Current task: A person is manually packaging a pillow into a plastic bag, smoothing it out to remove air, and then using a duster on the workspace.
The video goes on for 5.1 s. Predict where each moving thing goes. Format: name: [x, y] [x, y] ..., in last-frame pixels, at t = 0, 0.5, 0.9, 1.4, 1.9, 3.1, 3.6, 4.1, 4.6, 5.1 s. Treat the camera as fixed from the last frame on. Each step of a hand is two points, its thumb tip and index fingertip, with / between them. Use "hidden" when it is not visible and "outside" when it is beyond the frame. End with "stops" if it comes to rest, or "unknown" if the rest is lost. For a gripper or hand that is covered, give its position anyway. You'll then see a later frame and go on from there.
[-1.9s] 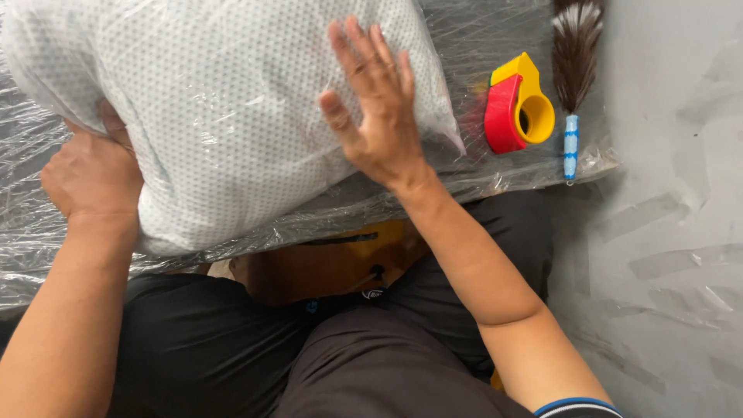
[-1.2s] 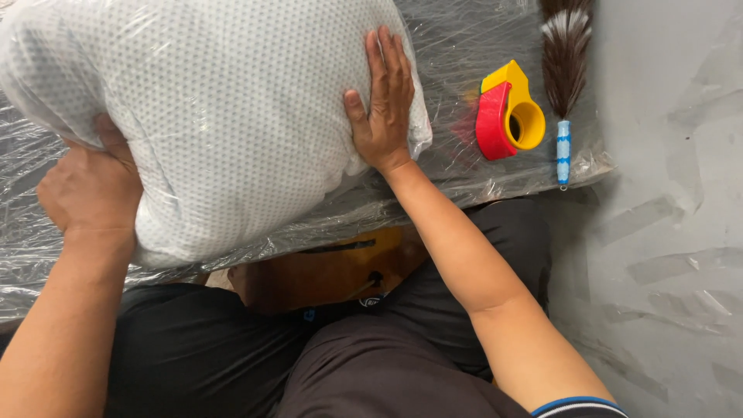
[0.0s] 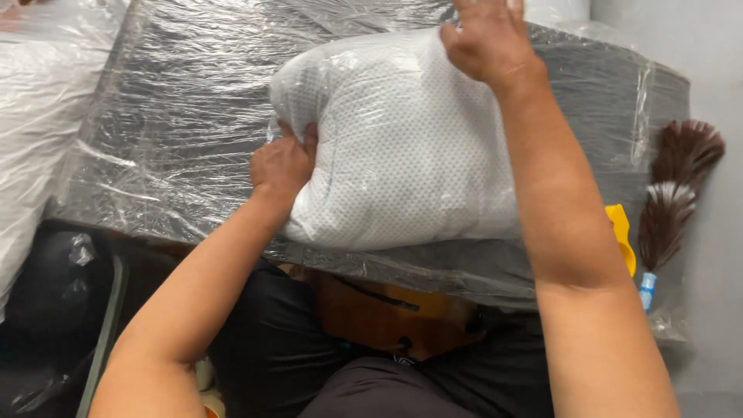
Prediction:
dotted white pillow in plastic bag: [401, 142] [423, 143] [426, 143] [422, 141] [427, 137] [404, 152] [412, 150] [408, 152] [409, 150] [397, 138]
left hand: [313, 131]/[276, 124] [317, 128]/[278, 115] [318, 127]/[279, 115] [318, 127]/[278, 116] [318, 126]/[278, 115] [297, 130]/[272, 124] [385, 214]/[336, 138] [400, 208]/[351, 144] [396, 201]/[348, 139] [290, 137]/[233, 128]
right hand: [434, 34]/[443, 13] [317, 85]/[333, 66] [318, 90]/[340, 76] [318, 91]/[291, 67] [321, 92]/[302, 95] [381, 129]/[390, 76] [529, 181]/[568, 154] [501, 176]/[546, 158] [513, 180]/[551, 157] [541, 171]/[556, 161]

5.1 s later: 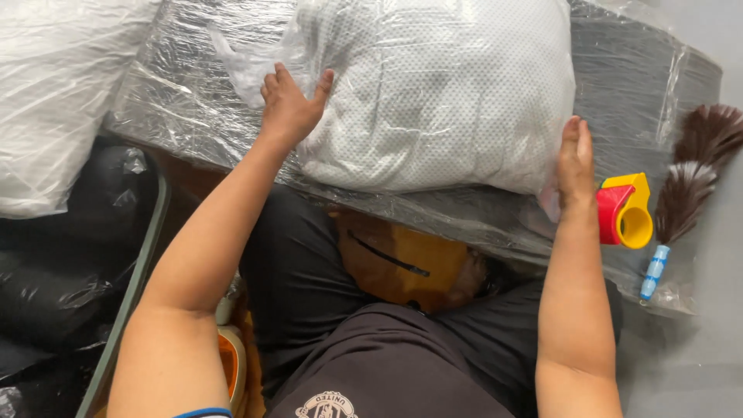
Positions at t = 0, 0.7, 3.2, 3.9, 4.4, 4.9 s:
left hand: [333, 74]/[279, 67] [321, 56]/[321, 71] outside [315, 123]/[291, 108] [553, 163]/[543, 166] [589, 124]/[587, 132]
right hand: [562, 125]/[576, 127] [574, 134]/[565, 127] [398, 134]/[392, 114] [460, 208]/[463, 175] [593, 95]/[600, 90] outside

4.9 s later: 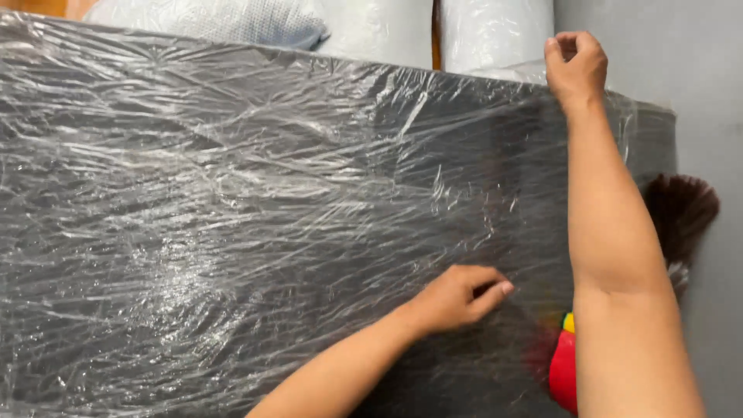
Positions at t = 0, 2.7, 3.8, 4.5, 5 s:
plain white pillow in plastic bag: hidden [556, 227] [497, 377] [482, 344] [492, 347]
left hand: [501, 292]/[503, 293] [486, 290]/[511, 281] outside outside outside/[356, 395]
right hand: [551, 45]/[556, 45] outside outside/[613, 384] outside/[588, 382] outside/[559, 405]

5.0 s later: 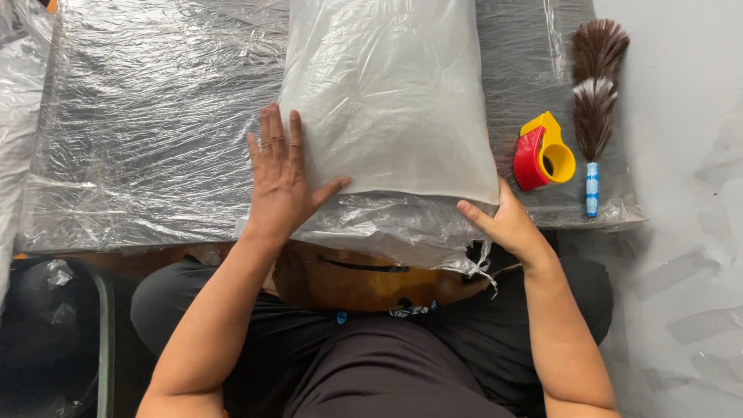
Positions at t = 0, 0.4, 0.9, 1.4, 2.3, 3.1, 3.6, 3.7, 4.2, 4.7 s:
plain white pillow in plastic bag: [385, 75] [382, 82] [347, 71] [344, 66] [347, 87] [354, 54] [336, 53] [330, 69] [356, 46] [356, 17]
brown feather duster with blue handle: [594, 104] [594, 104] [602, 100] [640, 11] [407, 80] [306, 70] [304, 94] outside [561, 53] [622, 60]
left hand: [351, 182]/[293, 110] [320, 181]/[270, 139] [360, 210]/[312, 142] [354, 235]/[371, 211] [251, 258]/[264, 233] [327, 219]/[328, 184] [328, 218]/[324, 180] [325, 213]/[323, 176] [299, 143]/[302, 102] outside
right hand: [451, 202]/[479, 172] [477, 236]/[476, 215] [592, 181]/[623, 171] [621, 129]/[650, 105] [508, 159]/[511, 127] [459, 114]/[445, 77] [444, 117]/[434, 84] [506, 85]/[514, 59] [544, 179]/[537, 169] [575, 220]/[551, 217]

